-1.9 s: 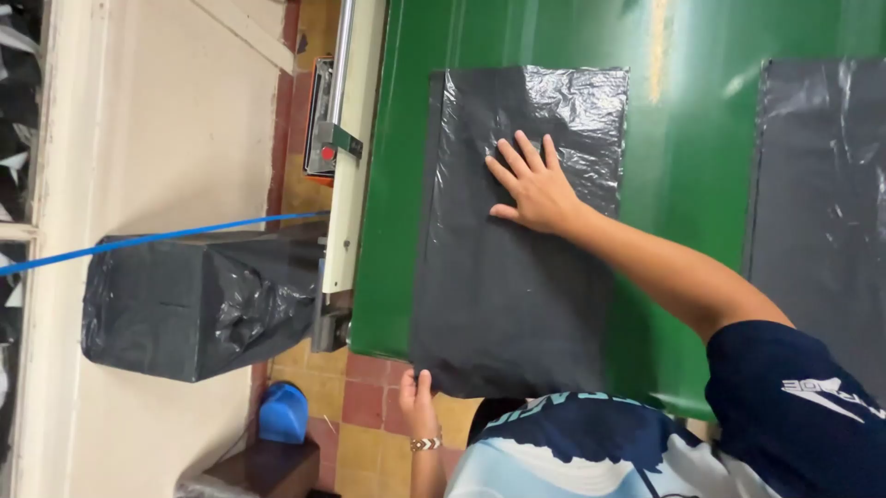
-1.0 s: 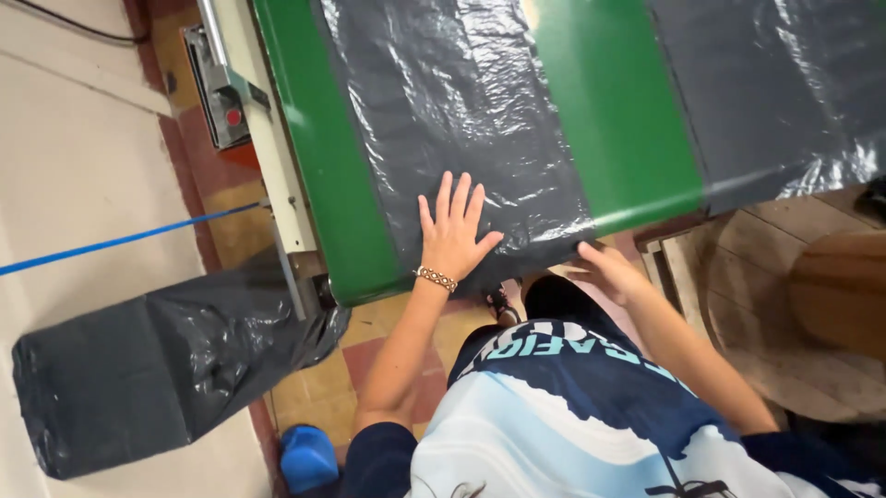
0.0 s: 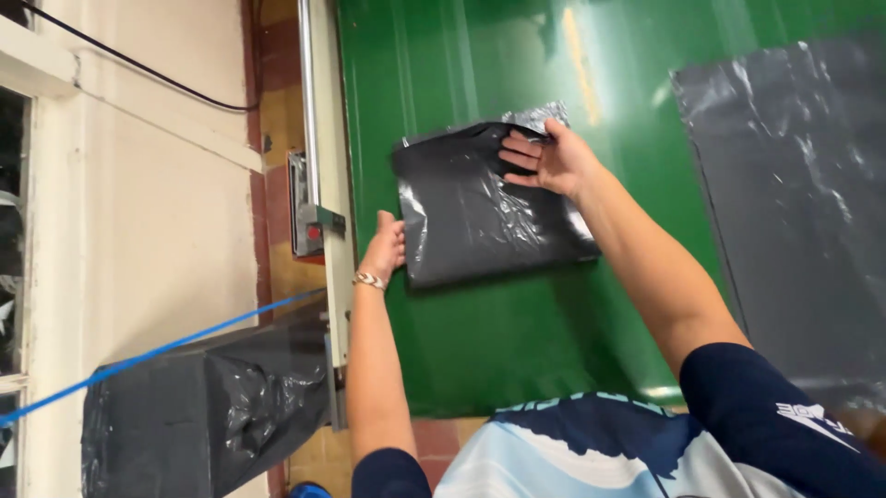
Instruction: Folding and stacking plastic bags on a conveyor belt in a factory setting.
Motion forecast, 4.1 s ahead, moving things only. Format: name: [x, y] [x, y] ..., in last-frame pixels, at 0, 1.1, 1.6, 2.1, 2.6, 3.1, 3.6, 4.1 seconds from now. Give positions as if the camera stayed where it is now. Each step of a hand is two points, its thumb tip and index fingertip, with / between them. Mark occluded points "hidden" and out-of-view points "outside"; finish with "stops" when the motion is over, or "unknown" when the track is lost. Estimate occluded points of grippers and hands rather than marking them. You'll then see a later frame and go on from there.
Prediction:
black plastic bag: [487, 205] [500, 229] [510, 243] [505, 253] [521, 328] [531, 292] [528, 305] [528, 305]
black plastic bag: [800, 208] [800, 208] [800, 208] [800, 208] [800, 208] [800, 208] [756, 216] [737, 244]
left hand: [396, 208]/[422, 221] [386, 218]/[427, 214] [511, 247]/[501, 214] [462, 298]/[451, 266] [521, 351]/[500, 350] [494, 290]/[481, 297] [797, 421]/[840, 417] [872, 398]/outside
right hand: [544, 123]/[510, 135] [577, 244]/[571, 238] [474, 254]/[480, 208] [559, 241]/[576, 198] [522, 381]/[504, 364] [564, 302]/[549, 310] [832, 388]/[810, 386] outside

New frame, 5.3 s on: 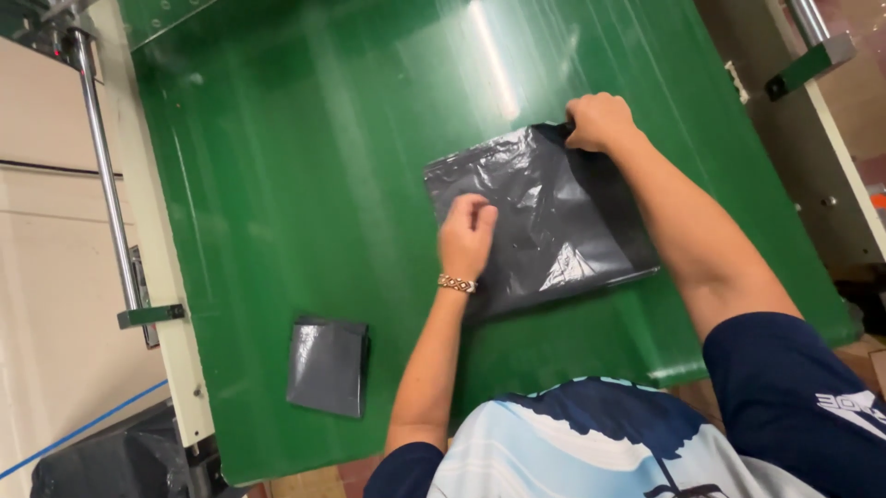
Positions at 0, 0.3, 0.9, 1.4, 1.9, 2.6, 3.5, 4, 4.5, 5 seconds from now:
black plastic bag: [328, 367] [328, 367] [328, 367] [328, 367] [328, 367] [328, 367] [328, 367] [308, 374] [302, 376] [301, 374]
black plastic bag: [543, 219] [535, 248] [554, 249] [550, 242] [547, 275] [576, 287] [332, 356] [313, 366] stops
left hand: [492, 206]/[484, 201] [420, 222]/[473, 217] [543, 281]/[523, 240] [512, 321]/[496, 320] [482, 264]/[510, 288] [546, 280]/[528, 268] [165, 365]/[139, 374] [154, 326]/[133, 311] [123, 355]/[89, 362] [303, 347]/[287, 329]
right hand: [568, 142]/[575, 122] [605, 221]/[596, 211] [518, 285]/[521, 245] [553, 280]/[546, 248] [570, 329]/[556, 327] [609, 315]/[626, 299] [325, 363]/[337, 321] [336, 356]/[335, 317] [336, 348]/[335, 313] [339, 341]/[337, 314]

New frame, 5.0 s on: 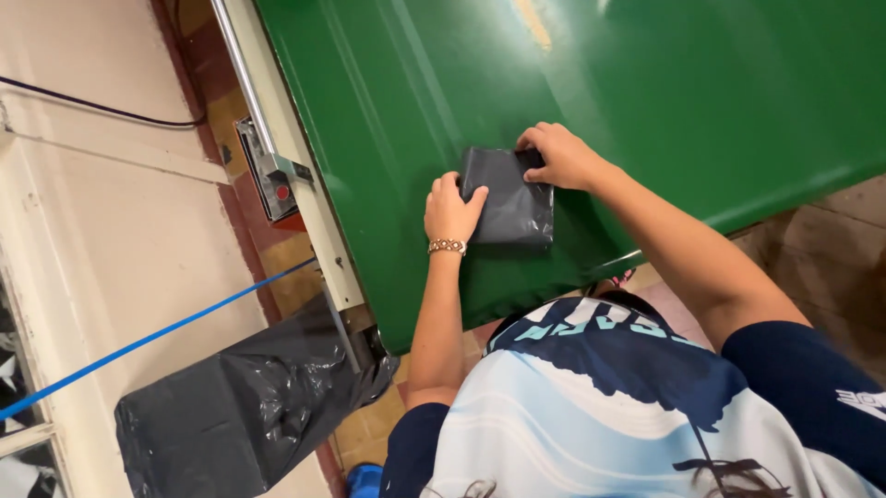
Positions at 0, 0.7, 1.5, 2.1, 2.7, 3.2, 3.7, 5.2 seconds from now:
black plastic bag: [504, 202] [488, 238] [547, 269] outside outside outside hidden hidden
black plastic bag: [508, 196] [491, 238] [549, 268] outside outside outside hidden hidden
left hand: [484, 190]/[457, 178] [469, 214]/[430, 185] [495, 241]/[497, 226] [833, 325]/[804, 286] outside outside/[875, 392] [811, 337]/[801, 328] [611, 228]/[585, 203]
right hand: [525, 180]/[521, 149] [499, 217]/[505, 210] [564, 239]/[562, 233] outside outside unknown

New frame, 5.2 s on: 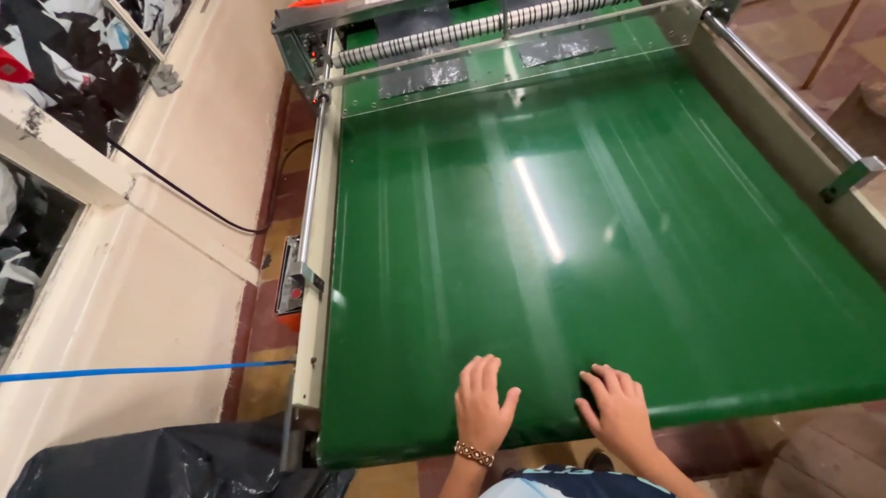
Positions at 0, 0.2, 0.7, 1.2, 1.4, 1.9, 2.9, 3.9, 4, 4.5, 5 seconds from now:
left hand: [516, 390]/[499, 362] [520, 391]/[493, 362] [551, 382]/[542, 367] stops
right hand: [579, 400]/[585, 374] [588, 398]/[587, 374] [678, 365]/[690, 338] [685, 371]/[694, 341] [683, 369]/[695, 340] [676, 363]/[693, 341] stops

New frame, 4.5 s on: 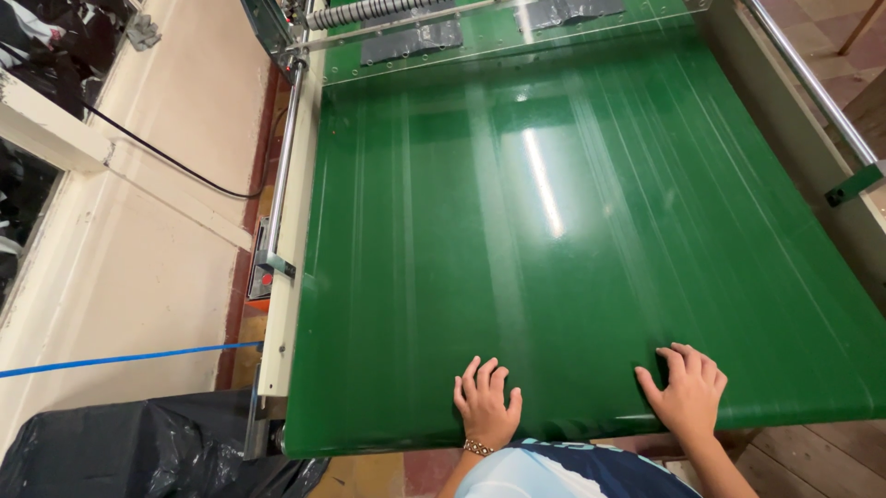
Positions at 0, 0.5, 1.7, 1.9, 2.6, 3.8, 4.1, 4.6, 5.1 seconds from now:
left hand: [516, 391]/[507, 375] [516, 391]/[507, 375] [334, 347]/[324, 334] [393, 352]/[384, 335] [418, 370]/[412, 351] [417, 369]/[411, 350] [417, 368]/[412, 350] [417, 368]/[412, 350] [417, 368]/[414, 356]
right hand: [641, 371]/[662, 354] [641, 370]/[661, 353] [452, 418]/[444, 389] [452, 417]/[447, 386] [445, 414]/[444, 385] [446, 413]/[447, 385] [446, 413]/[447, 385] [445, 413]/[447, 384] [451, 407]/[453, 385]

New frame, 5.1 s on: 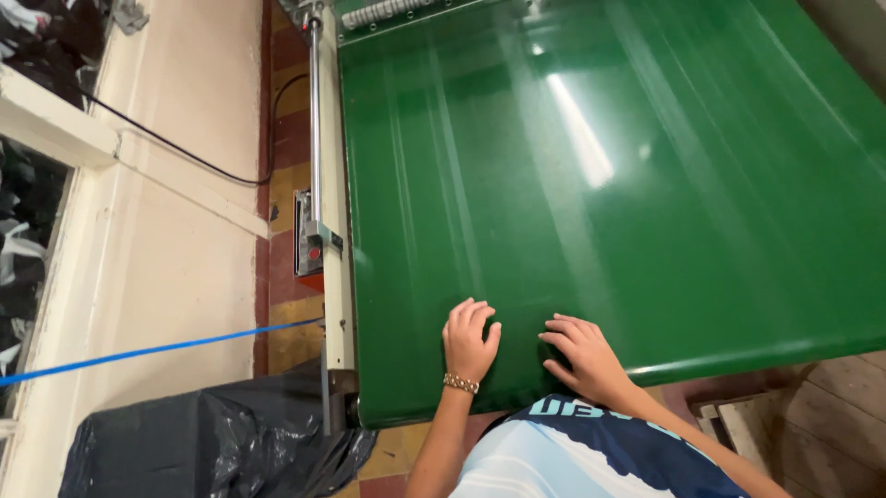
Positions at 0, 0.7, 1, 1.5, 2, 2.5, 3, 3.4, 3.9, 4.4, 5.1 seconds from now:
black plastic bag: hidden hidden outside outside [772, 177] [767, 167] [796, 203] [704, 221] [673, 218] [678, 214] [683, 212]
left hand: [498, 325]/[494, 314] [541, 324]/[542, 325] [583, 323]/[583, 325] [720, 366]/[727, 324] [750, 367]/[774, 325] [802, 343]/[768, 307] [777, 323]/[768, 318] [644, 171]/[626, 170] [620, 156]/[602, 157] [613, 158]/[608, 151] [652, 173]/[653, 186]
right hand: [544, 361]/[543, 338] [645, 307]/[647, 291] [694, 291]/[699, 274] [835, 239]/[873, 226] [856, 285]/outside outside outside [796, 156]/[804, 152] [737, 149]/[747, 135] [728, 142]/[735, 119] [739, 145]/[740, 133]

